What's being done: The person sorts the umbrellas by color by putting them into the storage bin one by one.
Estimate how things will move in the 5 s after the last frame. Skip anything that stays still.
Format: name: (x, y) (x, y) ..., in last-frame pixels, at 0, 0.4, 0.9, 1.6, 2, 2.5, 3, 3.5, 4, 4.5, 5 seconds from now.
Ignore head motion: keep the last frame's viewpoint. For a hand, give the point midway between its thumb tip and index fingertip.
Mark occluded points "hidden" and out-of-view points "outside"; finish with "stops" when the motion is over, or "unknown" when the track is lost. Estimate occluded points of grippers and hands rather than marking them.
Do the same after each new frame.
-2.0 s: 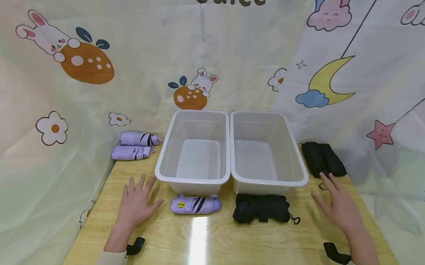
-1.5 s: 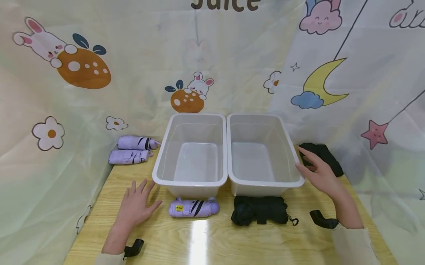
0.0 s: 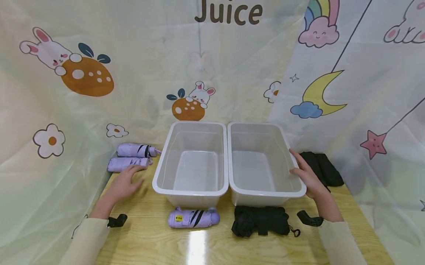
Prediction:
purple folded umbrella: (127, 163) (128, 164) (131, 163) (136, 171) (136, 171) (132, 150) (159, 131) (193, 132) (202, 141) (204, 151) (204, 155)
left hand: (144, 173) (137, 164) (136, 164) (140, 170) (140, 170) (136, 151) (166, 131) (200, 133) (207, 144) (209, 153) (207, 157)

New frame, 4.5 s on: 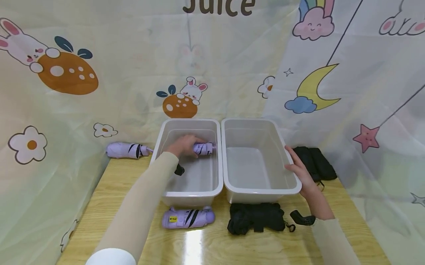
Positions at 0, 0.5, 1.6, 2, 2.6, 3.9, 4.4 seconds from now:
purple folded umbrella: (127, 150) (127, 150) (127, 150) (127, 151) (132, 158) (127, 168) (129, 146)
left hand: (203, 151) (201, 155) (138, 133) (131, 150) (134, 160) (133, 164) (134, 144)

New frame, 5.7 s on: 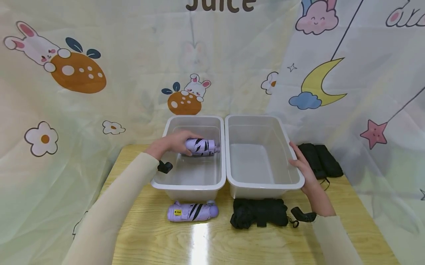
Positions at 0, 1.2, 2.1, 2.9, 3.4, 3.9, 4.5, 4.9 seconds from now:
purple folded umbrella: (196, 146) (197, 158) (194, 160) stops
purple folded umbrella with yellow tag: (193, 212) (193, 212) (193, 212) (193, 212) (193, 213) (189, 215) (153, 217) (140, 201)
left hand: (199, 148) (200, 159) (204, 147) (198, 201) (198, 220) (196, 218) (160, 218) (144, 200)

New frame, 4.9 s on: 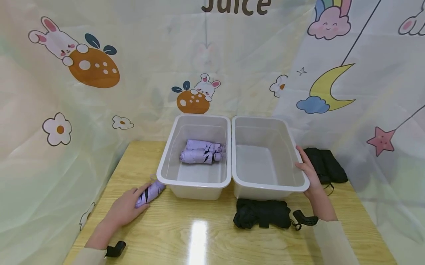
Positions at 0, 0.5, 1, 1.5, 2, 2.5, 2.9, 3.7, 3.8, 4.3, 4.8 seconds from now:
purple folded umbrella with yellow tag: (145, 196) (143, 179) (138, 146) (171, 125) (202, 130) (206, 140) (207, 144) (205, 147) stops
left hand: (150, 196) (150, 179) (145, 145) (177, 126) (207, 132) (210, 141) (210, 146) (207, 143) (205, 137) (178, 117) (166, 131)

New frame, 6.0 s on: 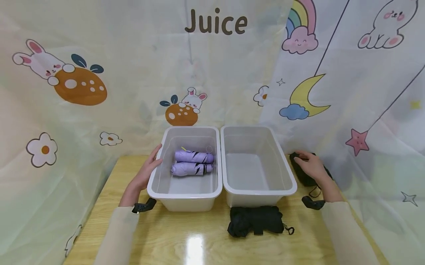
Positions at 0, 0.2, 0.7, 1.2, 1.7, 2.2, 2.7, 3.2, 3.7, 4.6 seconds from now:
black folded umbrella: (303, 170) (303, 169) (301, 166) (300, 164) (302, 163) (305, 144) (284, 127) (256, 134) (245, 142) (238, 150)
right hand: (297, 155) (299, 157) (300, 163) (300, 161) (303, 163) (307, 143) (282, 127) (255, 135) (243, 142) (238, 150)

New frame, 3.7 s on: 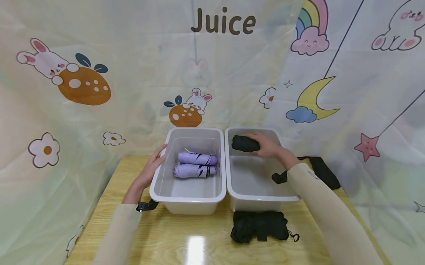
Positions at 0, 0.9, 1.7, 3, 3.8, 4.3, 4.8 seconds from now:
black folded umbrella: (250, 145) (243, 153) (242, 159) (248, 161) stops
right hand: (248, 144) (242, 153) (244, 159) (320, 139) (321, 168) stops

